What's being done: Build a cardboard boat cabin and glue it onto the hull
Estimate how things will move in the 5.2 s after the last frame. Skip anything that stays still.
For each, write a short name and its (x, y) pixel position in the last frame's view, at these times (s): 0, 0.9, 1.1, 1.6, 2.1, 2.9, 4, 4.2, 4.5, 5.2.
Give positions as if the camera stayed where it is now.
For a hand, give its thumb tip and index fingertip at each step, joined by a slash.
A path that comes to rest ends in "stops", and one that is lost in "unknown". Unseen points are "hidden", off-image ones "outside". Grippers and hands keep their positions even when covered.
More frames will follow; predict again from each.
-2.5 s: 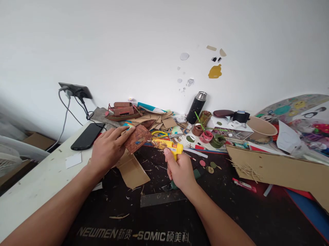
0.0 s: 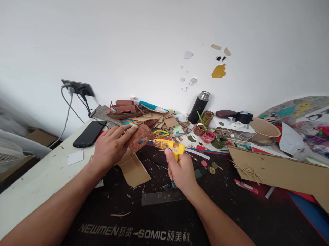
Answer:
yellow hot glue gun: (173, 147) (169, 149) (171, 148) (167, 151) (169, 150) (164, 154) (167, 153) (166, 154) (167, 152) (169, 152)
right hand: (166, 149)/(166, 164) (162, 152)/(164, 170) (163, 151)/(168, 170) (159, 154)/(159, 170) (161, 152)/(161, 168) (156, 156)/(156, 172) (163, 154)/(165, 176) (161, 155)/(166, 180) (162, 154)/(161, 172) (162, 155)/(159, 166)

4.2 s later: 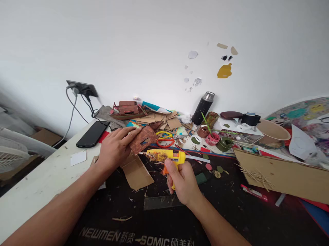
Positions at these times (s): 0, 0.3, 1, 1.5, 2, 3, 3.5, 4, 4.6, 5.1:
yellow hot glue gun: (170, 156) (171, 154) (173, 155) (174, 153) (173, 154) (162, 161) (163, 161) (164, 160) (168, 158) (167, 158)
right hand: (165, 159)/(169, 184) (166, 157)/(164, 175) (165, 158)/(163, 169) (166, 156)/(164, 168) (165, 157)/(164, 170) (154, 165)/(156, 176) (155, 165)/(157, 177) (157, 164)/(158, 176) (161, 161)/(162, 172) (160, 162)/(164, 176)

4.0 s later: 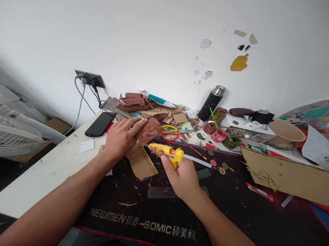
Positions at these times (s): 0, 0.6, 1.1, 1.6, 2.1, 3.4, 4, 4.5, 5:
yellow hot glue gun: (170, 152) (173, 150) (172, 151) (174, 150) (176, 149) (187, 143) (186, 143) (183, 144) (188, 143)
right hand: (162, 156)/(163, 168) (166, 153)/(167, 164) (165, 153)/(168, 168) (167, 153)/(168, 164) (169, 151)/(175, 168) (179, 144)/(175, 158) (179, 144)/(175, 155) (175, 146)/(174, 161) (179, 144)/(176, 157)

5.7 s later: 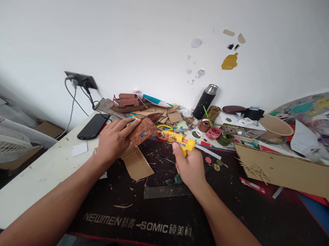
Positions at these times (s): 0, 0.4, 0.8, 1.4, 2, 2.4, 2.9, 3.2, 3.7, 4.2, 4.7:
yellow hot glue gun: (182, 141) (184, 141) (179, 142) (173, 146) (168, 149) (166, 149) (168, 148) (165, 149) (144, 170) (124, 186) (118, 194)
brown cardboard boat with cabin: (141, 132) (141, 132) (141, 132) (142, 132) (143, 133) (144, 133) (142, 132) (140, 130) (128, 119) (131, 120) (135, 126)
left hand: (131, 131)/(140, 120) (130, 131)/(140, 121) (131, 130)/(140, 121) (131, 131)/(141, 120) (133, 132)/(142, 122) (134, 132)/(143, 122) (133, 130)/(141, 121) (131, 129)/(138, 120) (120, 119)/(127, 109) (123, 120)/(132, 110) (130, 126)/(137, 117)
right hand: (173, 143)/(172, 157) (175, 142)/(174, 158) (172, 144)/(170, 159) (166, 148)/(165, 157) (161, 152)/(161, 160) (159, 153)/(159, 160) (161, 152)/(163, 162) (160, 153)/(162, 163) (139, 177)/(145, 175) (128, 194)/(132, 183) (118, 211)/(129, 190)

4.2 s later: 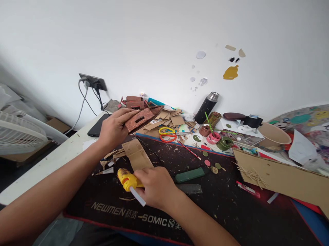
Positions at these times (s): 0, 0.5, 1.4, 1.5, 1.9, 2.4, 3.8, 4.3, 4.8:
yellow hot glue gun: (129, 180) (123, 187) (125, 189) stops
brown cardboard boat with cabin: (138, 121) (141, 127) (153, 136) (153, 135) (156, 139) (153, 147) (152, 153) stops
left hand: (131, 121)/(139, 112) (137, 127)/(143, 118) (156, 137)/(154, 139) (156, 137)/(153, 140) (160, 141)/(162, 140) (147, 128)/(151, 127) (154, 149)/(158, 143) (152, 150)/(158, 142) (153, 153)/(159, 147)
right hand: (131, 188)/(136, 179) (123, 203)/(133, 185) (184, 135)/(180, 137) (183, 135)/(181, 135) (171, 142)/(173, 140) (167, 147)/(169, 143) (164, 150)/(167, 145) stops

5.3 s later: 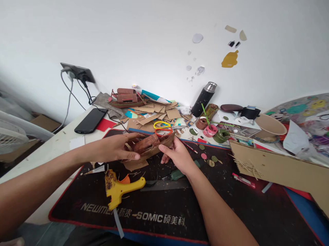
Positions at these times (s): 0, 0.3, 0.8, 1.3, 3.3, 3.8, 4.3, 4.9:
brown cardboard boat with cabin: (146, 147) (148, 142) (155, 137) (153, 136) (155, 137) (155, 138) stops
left hand: (141, 156)/(147, 136) (143, 153)/(147, 134) (143, 141)/(153, 130) (142, 139)/(151, 130) (149, 143)/(149, 139) (150, 143)/(151, 141) (152, 142)/(150, 138) (150, 140)/(143, 145)
right hand: (158, 145)/(162, 140) (161, 142)/(165, 138) (178, 131)/(177, 133) (167, 142)/(165, 138) (166, 144)/(164, 142) (165, 145)/(164, 144) (165, 145)/(165, 146) (164, 147)/(164, 149)

